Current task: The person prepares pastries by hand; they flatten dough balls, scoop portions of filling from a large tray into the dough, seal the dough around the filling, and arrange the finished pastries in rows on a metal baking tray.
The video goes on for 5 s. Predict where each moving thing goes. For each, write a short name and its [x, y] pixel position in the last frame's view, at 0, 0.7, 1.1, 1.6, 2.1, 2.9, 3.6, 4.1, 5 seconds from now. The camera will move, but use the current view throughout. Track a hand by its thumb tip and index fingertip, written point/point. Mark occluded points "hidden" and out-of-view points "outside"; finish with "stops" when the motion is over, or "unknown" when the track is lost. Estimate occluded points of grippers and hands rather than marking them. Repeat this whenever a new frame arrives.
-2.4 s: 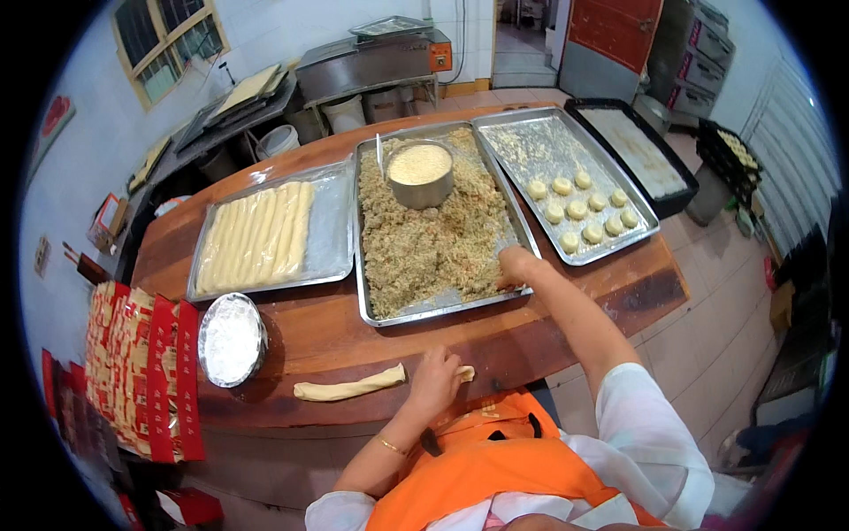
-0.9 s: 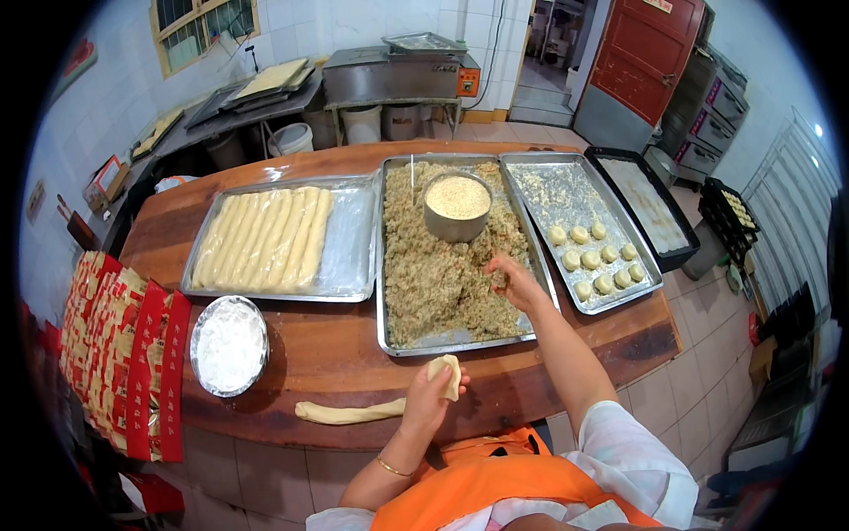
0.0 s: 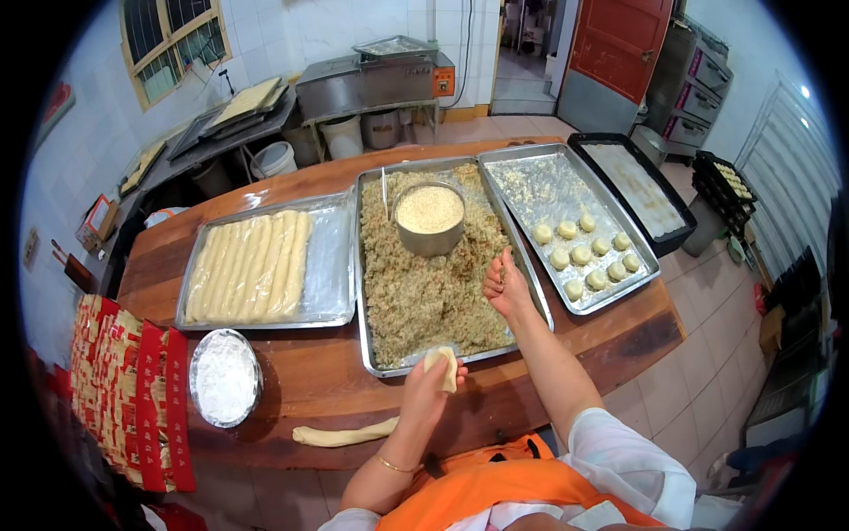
pastry dough piece: [443, 368] [457, 311] [457, 303] [454, 315] [458, 307] [457, 322] [462, 327] [463, 327] [472, 328]
portion of filling: [500, 277] hidden hidden [455, 316] [459, 308] [459, 324] hidden hidden hidden
left hand: [443, 359]/[449, 353] [446, 300]/[456, 293] [453, 304]/[459, 296] [438, 294]/[455, 289] [431, 287]/[446, 290] [439, 297]/[454, 301] [447, 306]/[458, 306] [450, 310]/[460, 307] [445, 317]/[478, 311]
right hand: [509, 247]/[495, 266] [460, 314]/[451, 293] [463, 316]/[464, 305] [477, 296]/[474, 281] [468, 298]/[465, 269] [462, 318]/[452, 293] [459, 328]/[449, 304] [460, 336]/[446, 309] [456, 340]/[446, 307]

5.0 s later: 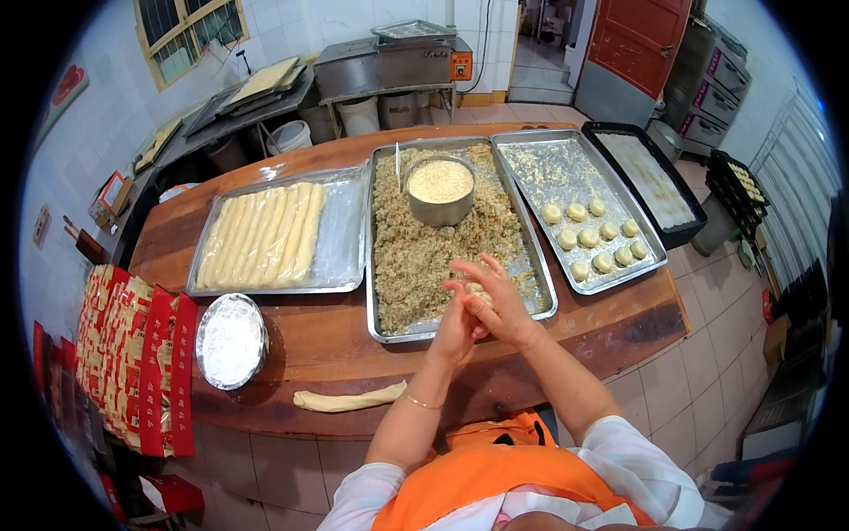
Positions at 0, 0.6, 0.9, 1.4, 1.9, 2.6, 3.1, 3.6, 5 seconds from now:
pastry dough piece: [478, 296] [482, 300] [487, 300] [482, 311] [478, 323] [482, 323] [479, 332] [474, 336] [452, 358]
left hand: [452, 284]/[484, 281] [454, 292]/[482, 287] [455, 294]/[485, 287] [463, 309]/[487, 291] [468, 319]/[482, 297] [466, 326]/[483, 297] [478, 331]/[480, 299] [460, 340]/[478, 299] [443, 346]/[468, 325]
right hand: [461, 305]/[453, 273] [467, 294]/[447, 286] [478, 292]/[454, 285] [490, 287]/[451, 288] [485, 301]/[444, 298] [497, 300]/[446, 309] [488, 307]/[442, 316] [485, 316]/[438, 319] [488, 355]/[487, 349]

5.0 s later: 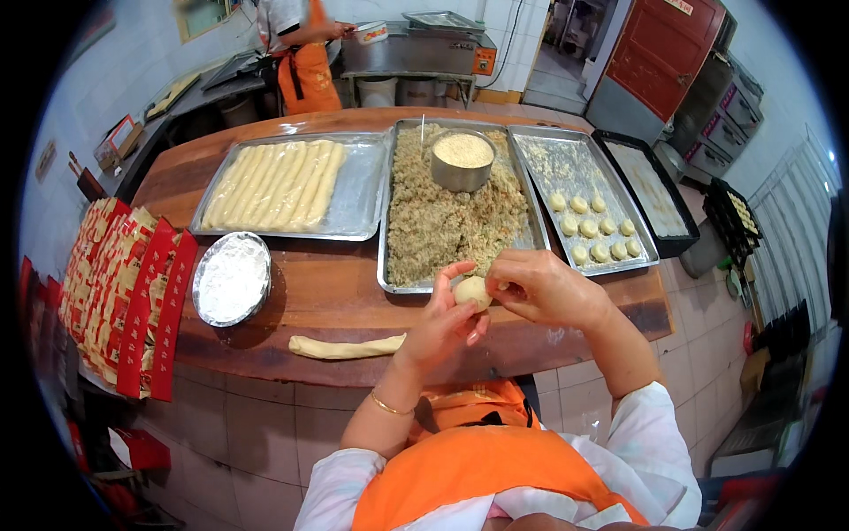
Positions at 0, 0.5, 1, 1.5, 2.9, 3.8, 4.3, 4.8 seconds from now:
pastry dough piece: [471, 293] [477, 330] [456, 347] [437, 340] [441, 348] [534, 242] [613, 208] [614, 202]
small dough scrap: [503, 284] [533, 292] [500, 331] stops
left hand: [461, 285]/[483, 273] [488, 348]/[489, 316] [461, 341]/[460, 321] [465, 324]/[470, 297] [460, 328]/[460, 300] [469, 273]/[477, 262] [411, 288]/[421, 295] [414, 297]/[414, 293]
right hand: [503, 296]/[503, 289] [509, 302]/[506, 294] [520, 336]/[523, 318] [539, 341]/[542, 329] [532, 348]/[531, 339] [534, 254]/[544, 226] [610, 214]/[618, 203] [634, 194]/[638, 189]

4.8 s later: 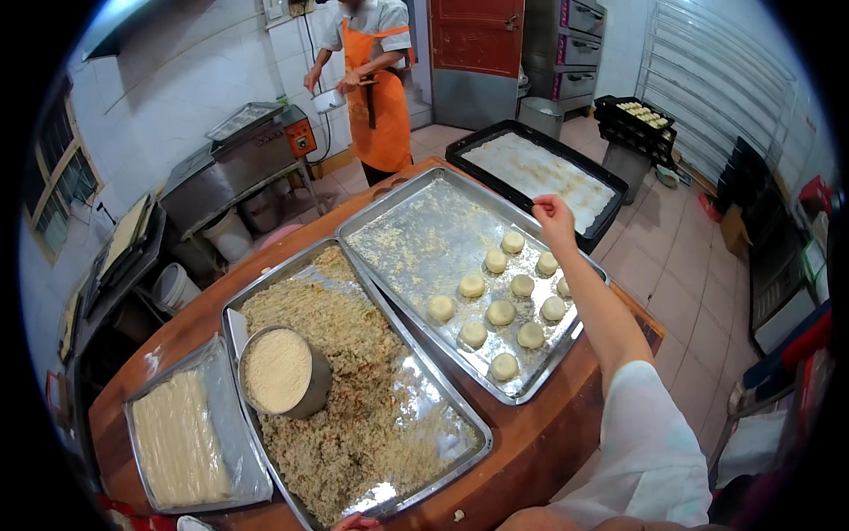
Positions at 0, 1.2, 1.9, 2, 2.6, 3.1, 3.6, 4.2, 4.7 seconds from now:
left hand: [354, 527]/[353, 513] outside outside outside outside [449, 510]/[433, 483] [466, 523]/[451, 495] [470, 515]/[451, 493] outside/[425, 515]
right hand: [529, 214]/[530, 203] outside outside outside/[435, 527] outside [480, 498]/[462, 497] [435, 454]/[438, 428] [382, 438]/[381, 418] [373, 410]/[376, 406]

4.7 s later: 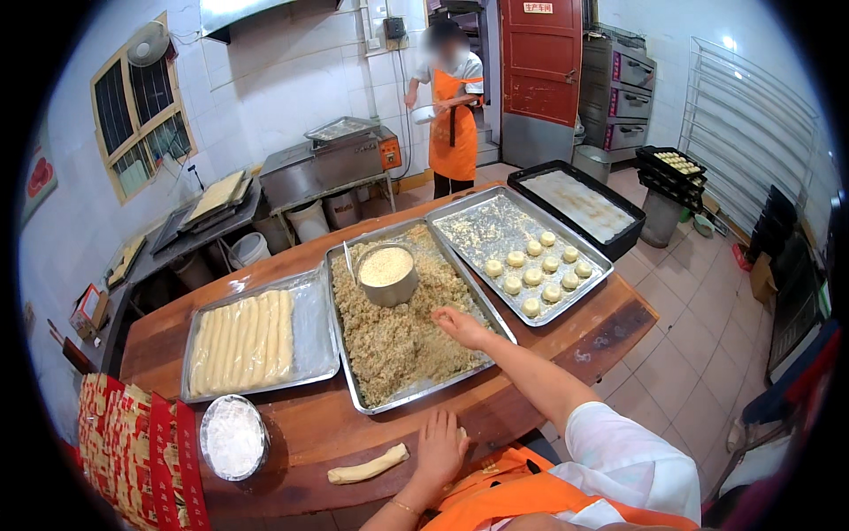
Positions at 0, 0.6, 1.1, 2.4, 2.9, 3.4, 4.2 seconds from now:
pastry dough piece: [462, 435] [444, 426] [429, 407] [416, 350] [414, 343] [421, 348] [424, 352]
portion of filling: [439, 316] [450, 312] [456, 307] hidden hidden hidden hidden
left hand: [464, 437]/[454, 414] [444, 421]/[451, 415] [429, 396]/[432, 389] [414, 350]/[421, 340] [395, 329]/[420, 319] [397, 333]/[411, 335] [400, 339]/[416, 347]
right hand: [439, 317]/[438, 322] [444, 301]/[447, 318] [461, 285]/[449, 299] [433, 358]/[425, 345] [421, 345]/[420, 336] [421, 351]/[409, 326] [424, 360]/[413, 336]

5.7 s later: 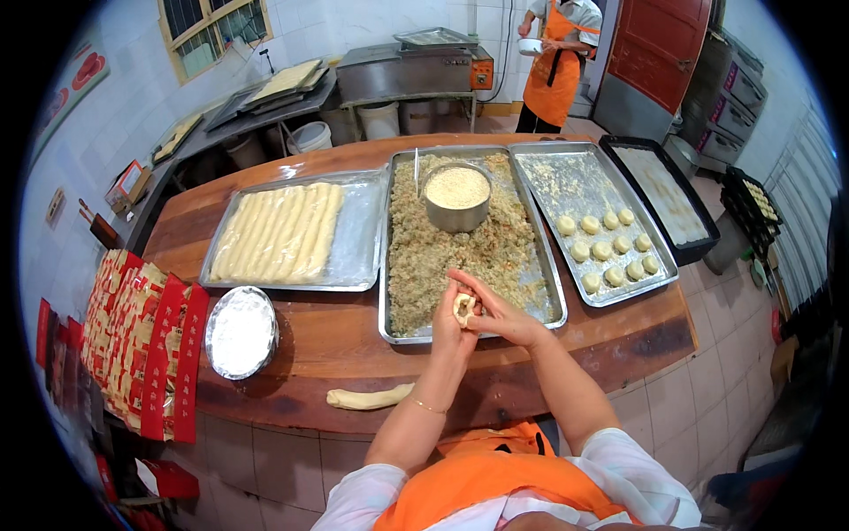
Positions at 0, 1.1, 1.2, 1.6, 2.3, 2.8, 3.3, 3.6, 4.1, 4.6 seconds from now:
pastry dough piece: [464, 308] [490, 320] [490, 324] [483, 330] [486, 347] [488, 350] [484, 360] [483, 357] [475, 355] [461, 338]
left hand: [445, 286]/[463, 286] [456, 304]/[500, 297] [453, 313]/[495, 305] [448, 323]/[490, 310] [466, 346]/[491, 320] [474, 362]/[501, 325] [466, 361]/[491, 328] [471, 359]/[494, 322] [478, 358]/[481, 319] [439, 328]/[464, 314]
right hand: [463, 323]/[453, 278] [483, 314]/[463, 300] [480, 321]/[459, 292] [482, 315]/[448, 308] [484, 338]/[443, 338] [497, 332]/[449, 339] [491, 350]/[437, 348] [496, 342]/[441, 344] [483, 343]/[440, 347] [481, 333]/[489, 322]

